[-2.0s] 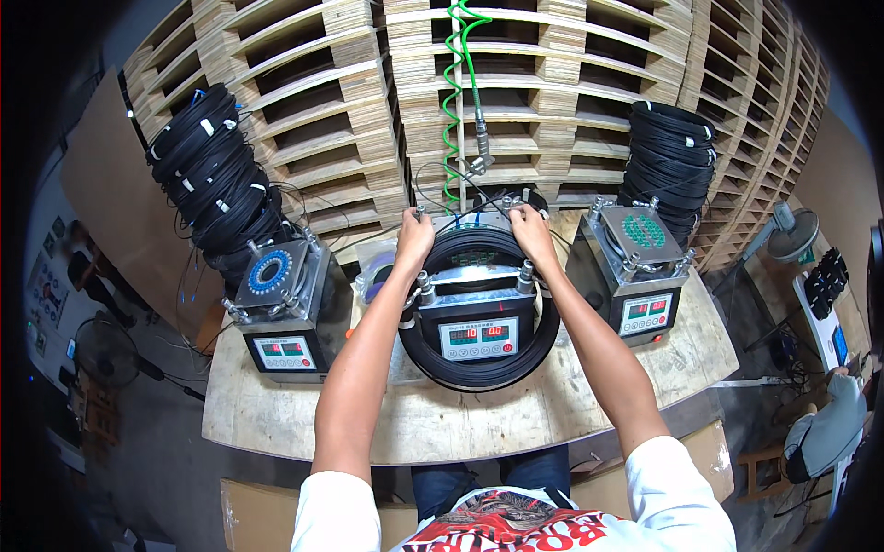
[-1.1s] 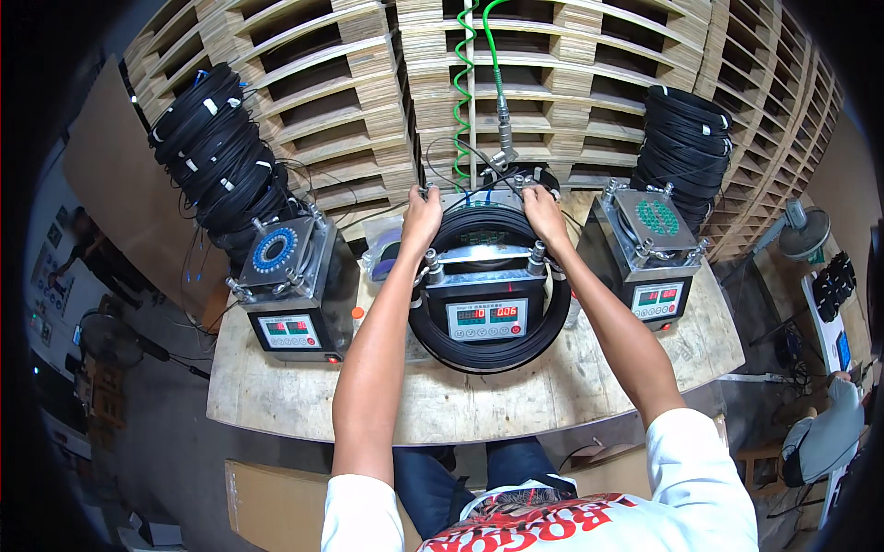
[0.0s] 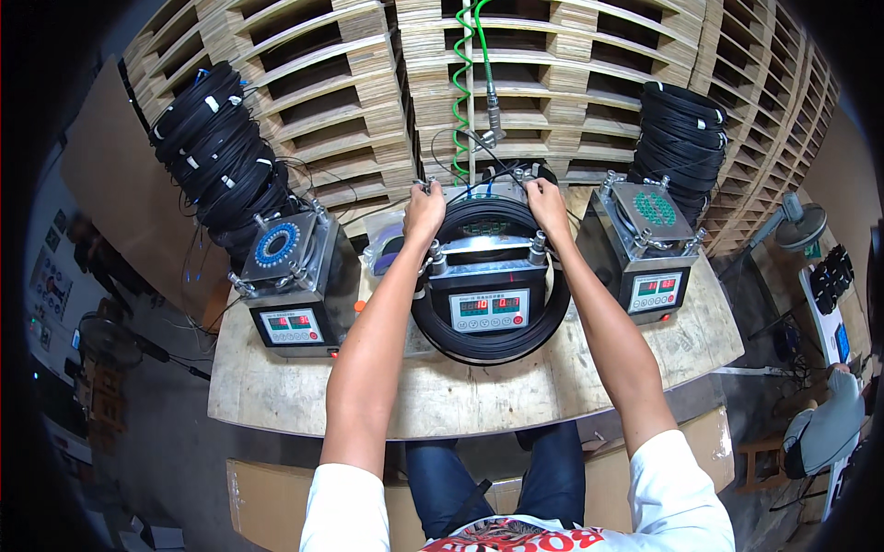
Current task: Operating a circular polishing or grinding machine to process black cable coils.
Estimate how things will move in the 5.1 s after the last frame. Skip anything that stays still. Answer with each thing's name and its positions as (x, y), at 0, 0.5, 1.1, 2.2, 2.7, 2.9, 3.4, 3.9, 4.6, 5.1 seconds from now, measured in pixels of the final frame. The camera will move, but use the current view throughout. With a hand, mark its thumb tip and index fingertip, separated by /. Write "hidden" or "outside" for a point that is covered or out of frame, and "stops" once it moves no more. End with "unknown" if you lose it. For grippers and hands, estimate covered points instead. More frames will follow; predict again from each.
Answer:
left hand: (434, 182)/(416, 185) (426, 184)/(422, 189) (421, 176)/(420, 186) (422, 168)/(412, 180) (427, 176)/(415, 189) stops

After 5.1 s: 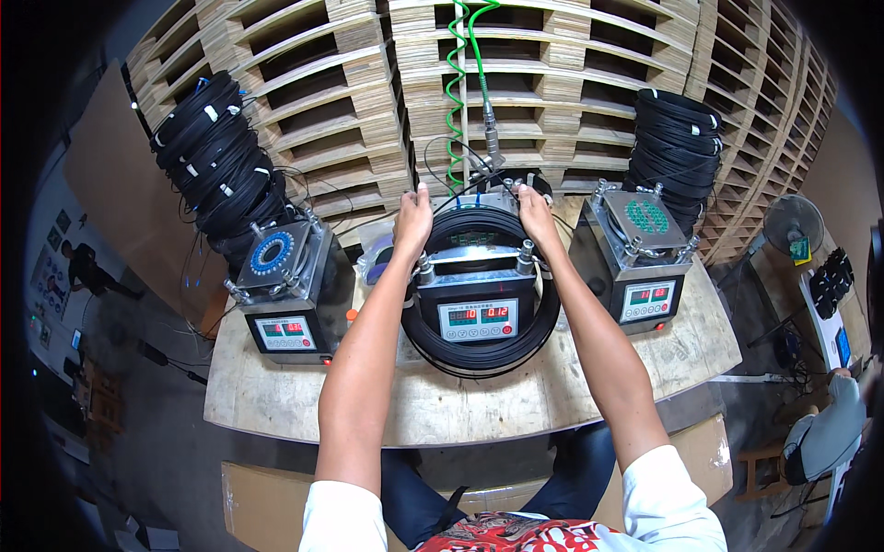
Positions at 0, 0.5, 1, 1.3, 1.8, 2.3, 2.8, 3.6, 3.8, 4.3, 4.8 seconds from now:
left hand: (421, 183)/(412, 194) (423, 185)/(416, 201) (425, 185)/(420, 200) (422, 185)/(415, 203) (416, 183)/(415, 200) (407, 190)/(406, 199) (414, 184)/(418, 210) (412, 184)/(418, 207) (416, 184)/(423, 206) (407, 185)/(415, 205) (401, 187)/(408, 201)

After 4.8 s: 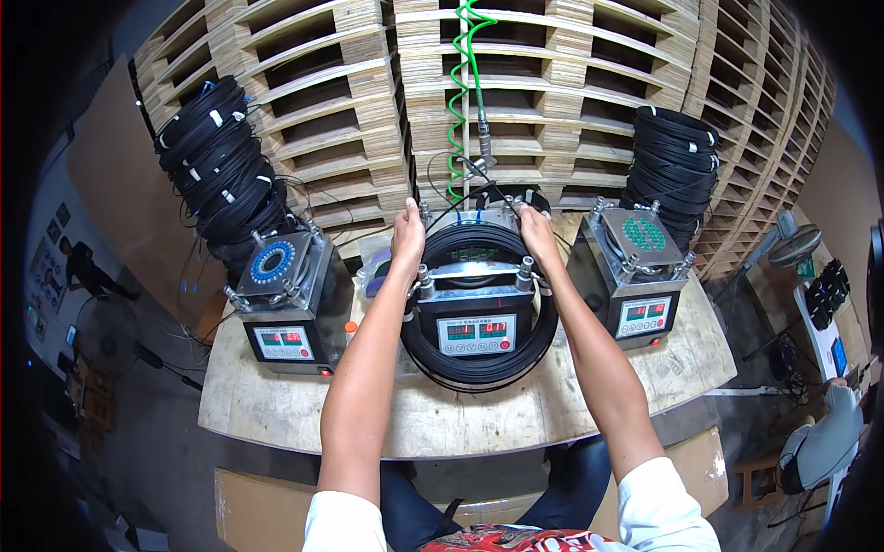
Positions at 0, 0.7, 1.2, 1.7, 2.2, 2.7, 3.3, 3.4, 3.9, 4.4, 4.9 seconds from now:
left hand: (405, 200)/(411, 214) (417, 200)/(419, 219) (412, 200)/(420, 219) (412, 200)/(404, 213) (417, 199)/(423, 220) (419, 199)/(425, 216) stops

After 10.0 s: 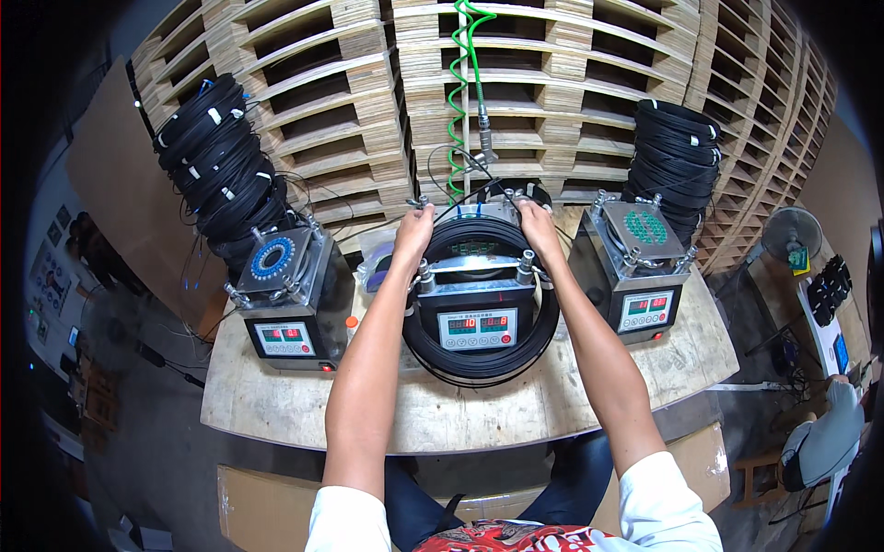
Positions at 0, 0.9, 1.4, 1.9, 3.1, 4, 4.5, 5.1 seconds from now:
left hand: (432, 203)/(427, 214) (423, 202)/(406, 209) (426, 200)/(412, 208) (423, 200)/(409, 208) (421, 200)/(424, 218) (419, 204)/(415, 217) (408, 195)/(391, 195) (415, 199)/(401, 197)

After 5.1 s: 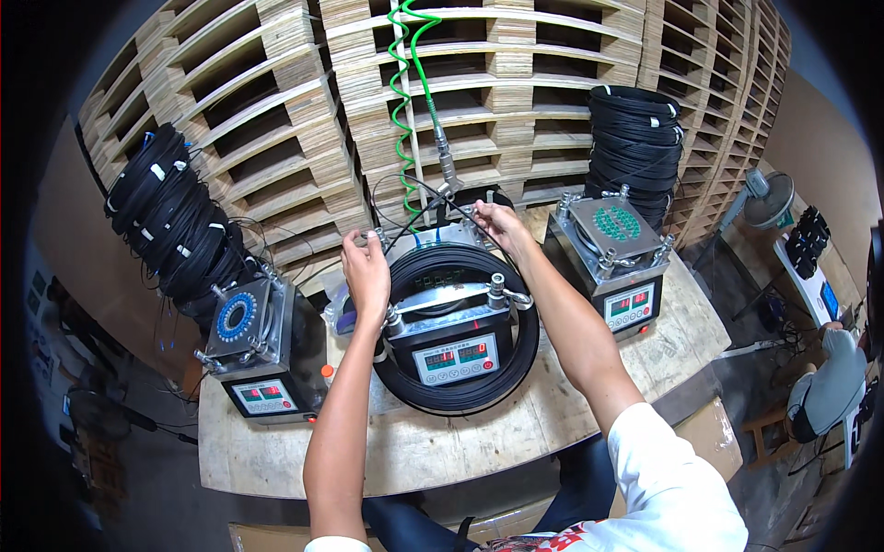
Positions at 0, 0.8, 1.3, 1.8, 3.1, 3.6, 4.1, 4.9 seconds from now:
metal clamp lever: (477, 211) (464, 212) (456, 213) (472, 219) stops
left hand: (369, 234)/(356, 233) (370, 241)/(353, 236) (373, 244)/(353, 239) (383, 230)/(362, 218) (375, 221)/(371, 227) (377, 210)/(413, 223) (341, 264)/(354, 265) (382, 330)/(373, 323)
right hand: (474, 200)/(473, 207) (450, 211)/(464, 197) (437, 209)/(435, 216) (486, 233)/(484, 212) (491, 246)/(488, 215) (495, 246)/(491, 214) (489, 241)/(488, 209) (491, 238)/(486, 212)

